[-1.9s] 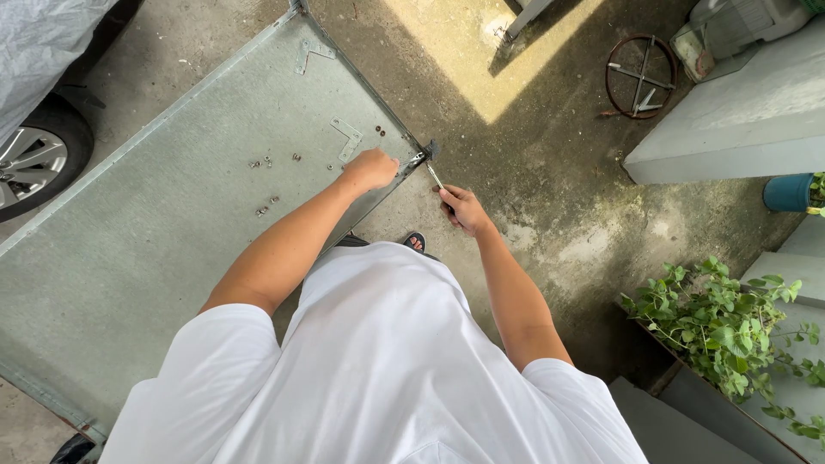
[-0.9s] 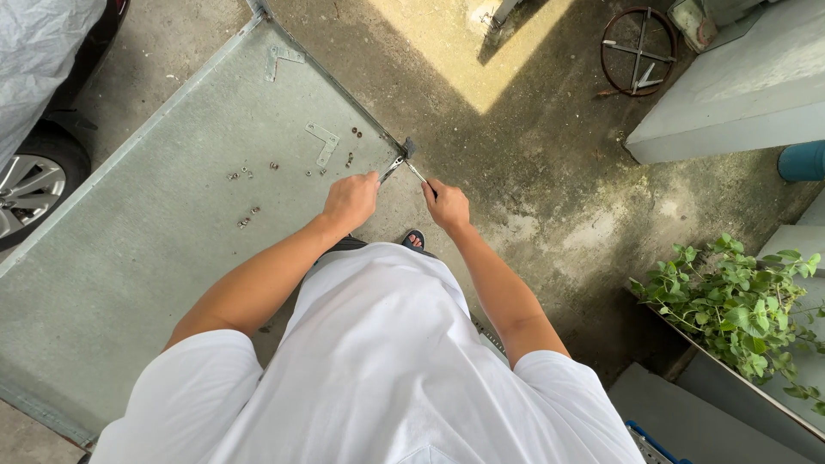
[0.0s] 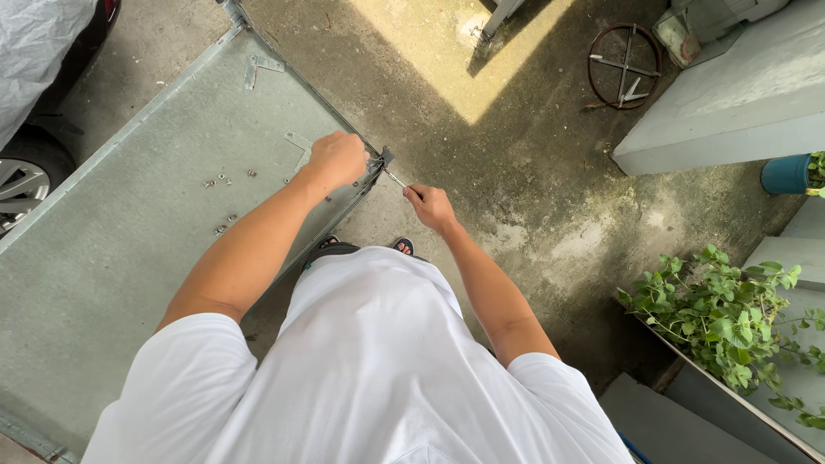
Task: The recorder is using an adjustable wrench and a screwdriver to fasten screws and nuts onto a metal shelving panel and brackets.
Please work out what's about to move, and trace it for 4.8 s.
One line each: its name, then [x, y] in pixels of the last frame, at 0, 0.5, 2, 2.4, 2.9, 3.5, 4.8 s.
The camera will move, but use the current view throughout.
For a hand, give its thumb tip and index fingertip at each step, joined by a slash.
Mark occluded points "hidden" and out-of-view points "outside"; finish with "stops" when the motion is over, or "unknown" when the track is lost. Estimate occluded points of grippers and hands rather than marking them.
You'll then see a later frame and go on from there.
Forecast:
silver adjustable wrench: [366, 164] [373, 166] [336, 178] [341, 183] [344, 188] [360, 185] [378, 175]
left hand: [365, 156]/[353, 162] [367, 165]/[358, 167] [325, 183]/[333, 176] [329, 192]/[338, 182] [332, 203]/[338, 189] [359, 191]/[360, 179] [374, 170]/[364, 185]

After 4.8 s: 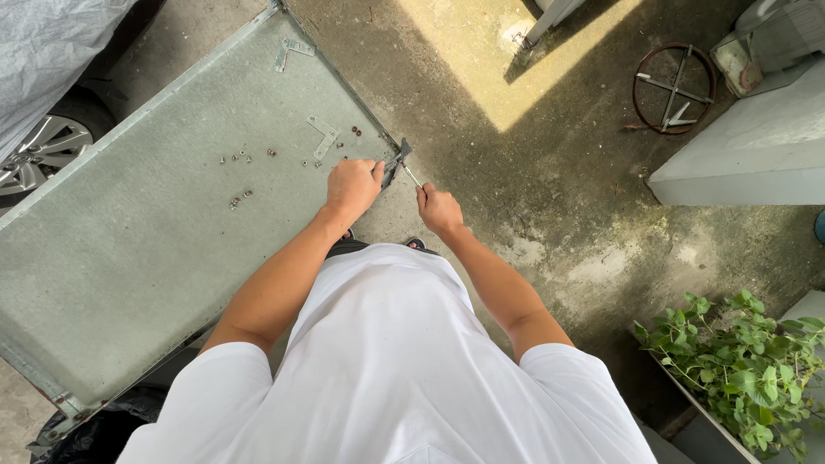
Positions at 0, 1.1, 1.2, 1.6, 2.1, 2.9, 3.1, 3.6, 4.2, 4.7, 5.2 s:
right hand: [417, 189]/[424, 196] [422, 188]/[408, 197] [418, 191]/[412, 198] [422, 192]/[406, 192] [424, 188]/[408, 186] [421, 186]/[414, 198] [421, 188]/[412, 203] [425, 190]/[415, 206] [412, 190]/[426, 186] [419, 191]/[408, 206] [428, 184]/[415, 200]

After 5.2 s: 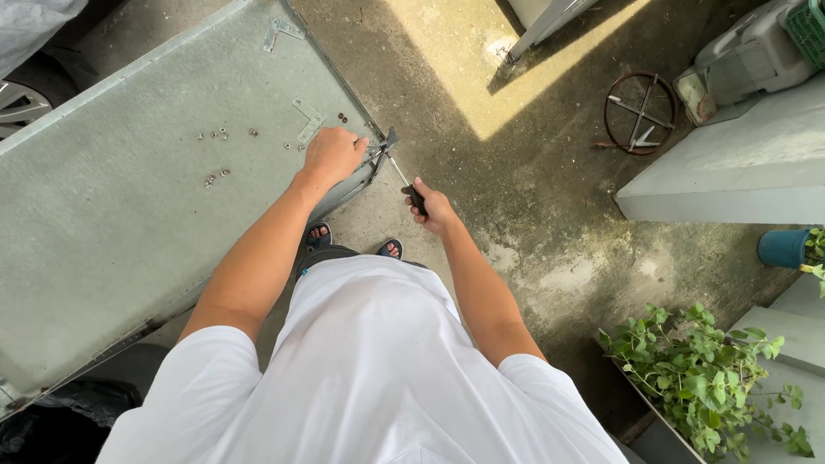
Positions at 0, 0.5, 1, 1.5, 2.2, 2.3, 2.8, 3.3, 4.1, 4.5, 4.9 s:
silver adjustable wrench: [369, 151] [369, 152] [352, 151] [363, 145] [365, 155] [368, 155] [380, 154] [395, 150] [391, 151] [370, 147] [328, 153]
black-handled screwdriver: [407, 184] [407, 186] [412, 187] [426, 189] [424, 194] [425, 196] [424, 188] [429, 188] [427, 185] [438, 181] [438, 187]
left hand: [366, 142]/[352, 157] [366, 143]/[350, 158] [342, 138]/[335, 152] [361, 138]/[354, 146] [364, 148]/[357, 160] [366, 151]/[361, 161] [373, 164]/[367, 168] [397, 149]/[385, 162] [393, 142]/[381, 156] [367, 135]/[361, 155] [310, 144]/[314, 163]
right hand: [417, 178]/[404, 193] [411, 182]/[403, 198] [412, 185]/[408, 196] [428, 186]/[425, 194] [426, 190]/[418, 202] [425, 190]/[418, 203] [427, 184]/[419, 197] [434, 183]/[425, 198] [434, 180]/[425, 192] [435, 188]/[450, 186] [433, 194]/[437, 190]

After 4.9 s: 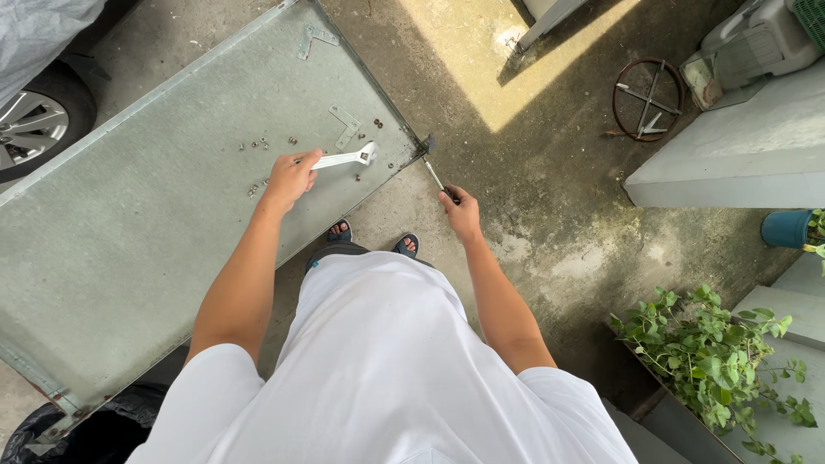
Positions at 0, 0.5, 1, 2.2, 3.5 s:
silver adjustable wrench: [336, 159] [284, 202] [292, 232] [174, 356] [132, 314]
black-handled screwdriver: [441, 186] [401, 200] [354, 207] [301, 247] [287, 282]
gray metal shelving unit: [187, 200] [187, 200] [187, 200] [187, 200] [272, 207]
left hand: [319, 151]/[323, 169] [263, 200]/[253, 217] [282, 246]/[272, 254] [198, 369]/[208, 377] [146, 326]/[155, 331]
right hand: [438, 194]/[441, 188] [398, 212]/[401, 199] [350, 216]/[352, 203] [308, 263]/[299, 250] [419, 82]/[447, 52]

